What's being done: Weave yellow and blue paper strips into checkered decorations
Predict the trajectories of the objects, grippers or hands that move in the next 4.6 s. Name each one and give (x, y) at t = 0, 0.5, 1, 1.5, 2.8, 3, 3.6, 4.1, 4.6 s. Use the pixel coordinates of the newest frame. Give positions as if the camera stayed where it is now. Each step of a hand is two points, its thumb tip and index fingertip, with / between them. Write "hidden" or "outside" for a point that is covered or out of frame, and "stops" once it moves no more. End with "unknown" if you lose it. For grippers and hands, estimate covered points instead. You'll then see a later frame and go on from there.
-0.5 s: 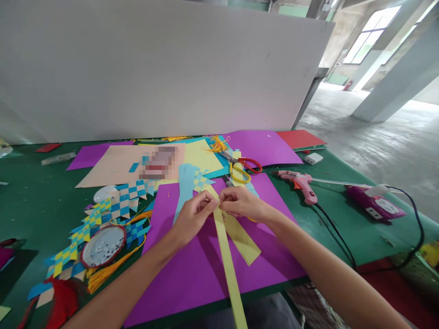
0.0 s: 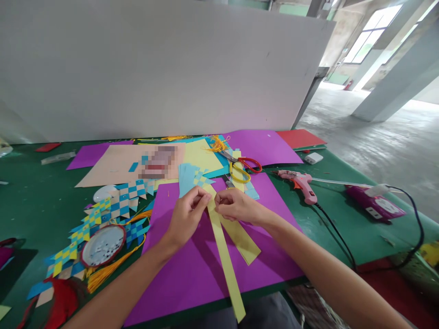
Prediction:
narrow folded yellow paper strip: (224, 250) (220, 229) (210, 203) (184, 183) (199, 217) (198, 217) stops
yellow paper strip: (235, 229) (235, 229) (235, 229) (235, 229) (235, 229) (228, 226) (226, 241) (226, 235) (223, 231)
right hand: (220, 211)/(223, 212) (221, 210)/(224, 211) (219, 212)/(221, 213) (217, 221)/(219, 221) (215, 206)/(217, 197) (216, 206)/(215, 200) (207, 215)/(211, 197) (210, 210)/(210, 196) (211, 204)/(208, 198)

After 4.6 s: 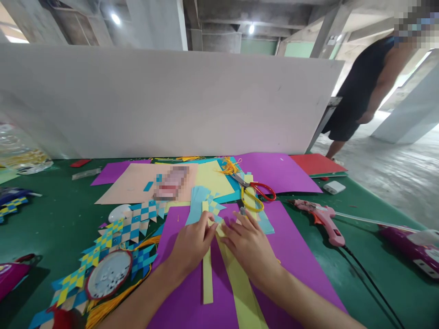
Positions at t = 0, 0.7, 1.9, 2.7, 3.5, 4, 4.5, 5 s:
narrow folded yellow paper strip: (207, 255) (209, 233) stops
yellow paper strip: (238, 279) (230, 283) (238, 276) (233, 265) (244, 248) (230, 257) (234, 265) (237, 257)
left hand: (215, 224)/(215, 223) (229, 236)/(216, 248) (236, 248)/(233, 256) (236, 247)/(246, 267) (238, 252)/(246, 264) (232, 236)/(235, 247) (237, 247)/(238, 252) (245, 253)/(239, 254)
right hand: (223, 236)/(220, 228) (234, 221)/(235, 197) (231, 239)/(218, 231) (230, 225)/(229, 230) (249, 203)/(249, 221) (239, 212)/(237, 232) (231, 224)/(223, 228) (233, 216)/(233, 226)

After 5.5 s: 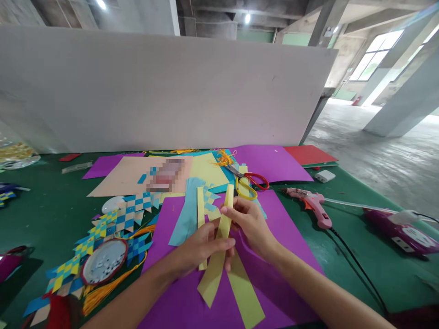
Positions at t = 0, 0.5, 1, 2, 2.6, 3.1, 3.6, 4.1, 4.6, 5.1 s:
yellow paper strip: (221, 244) (218, 240) (211, 260) (210, 266) (211, 268) (211, 268) (210, 272) (206, 271) stops
left hand: (239, 241)/(232, 240) (232, 235)/(230, 248) (234, 240)/(232, 242) (230, 223)/(234, 238) (231, 225)/(239, 239) (233, 224)/(243, 243) (230, 225)/(244, 252) (229, 224)/(245, 238) (229, 225)/(245, 235) (228, 225)/(244, 234)
right hand: (222, 206)/(226, 212) (236, 200)/(226, 203) (219, 216)/(224, 221) (225, 209)/(232, 220) (225, 210)/(233, 221) (225, 209)/(236, 222) (225, 209)/(236, 223) (226, 209)/(234, 225) (227, 208)/(232, 217) (230, 203)/(237, 217)

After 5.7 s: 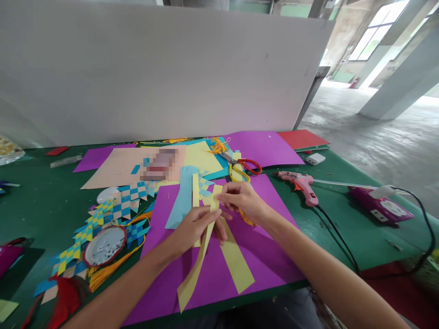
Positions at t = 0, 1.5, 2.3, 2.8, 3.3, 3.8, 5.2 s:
yellow paper strip: (203, 245) (211, 233) (218, 215) (219, 208) (221, 208) (220, 209) (236, 179)
left hand: (223, 209)/(231, 223) (226, 215)/(238, 228) (228, 216)/(238, 230) (227, 216)/(237, 230) (228, 219)/(242, 229) (228, 218)/(244, 228) (229, 222)/(243, 242)
right hand: (215, 196)/(226, 204) (220, 196)/(230, 202) (220, 202)/(229, 208) (221, 209)/(225, 213) (220, 209)/(225, 213) (219, 212)/(224, 216) (229, 193)/(235, 198)

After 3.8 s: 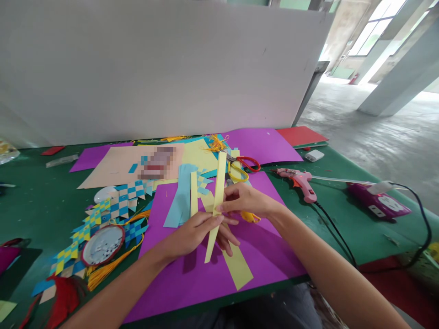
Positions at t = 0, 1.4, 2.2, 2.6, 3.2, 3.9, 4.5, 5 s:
yellow paper strip: (217, 207) (233, 177) (231, 173) (227, 167) (226, 171) (217, 188) (220, 195) (212, 207)
left hand: (225, 215)/(241, 225) (226, 219)/(240, 240) (224, 208)/(225, 217) (220, 204)/(221, 215) (224, 209)/(223, 216) (222, 205)/(224, 212) (224, 211)/(226, 221) (220, 203)/(219, 216)
right hand: (216, 210)/(221, 214) (226, 191)/(232, 195) (222, 191)/(230, 197) (221, 202)/(224, 205) (226, 188)/(233, 189) (212, 199)/(222, 205) (223, 184)/(233, 189) (213, 195)/(224, 199)

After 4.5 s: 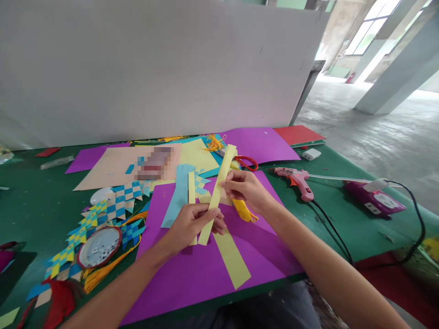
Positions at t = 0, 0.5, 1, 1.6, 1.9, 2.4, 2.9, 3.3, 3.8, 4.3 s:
yellow paper strip: (217, 195) (209, 208) (208, 212) (206, 231) (206, 233) (205, 234) (204, 237) (200, 256) (197, 258) (197, 259)
left hand: (221, 211)/(223, 221) (218, 203)/(216, 216) (218, 206)/(221, 216) (218, 207)/(222, 216) (217, 204)/(222, 212) (218, 203)/(221, 211) (218, 205)/(221, 213) (218, 207)/(222, 216) (219, 208)/(220, 219) (219, 210)/(221, 220)
right hand: (220, 184)/(230, 189) (210, 195)/(221, 199) (214, 192)/(224, 195) (210, 194)/(220, 198) (209, 195)/(220, 201) (209, 197)/(220, 201) (214, 191)/(225, 194) (225, 178)/(234, 183) (219, 206)/(220, 209) (219, 208)/(224, 208)

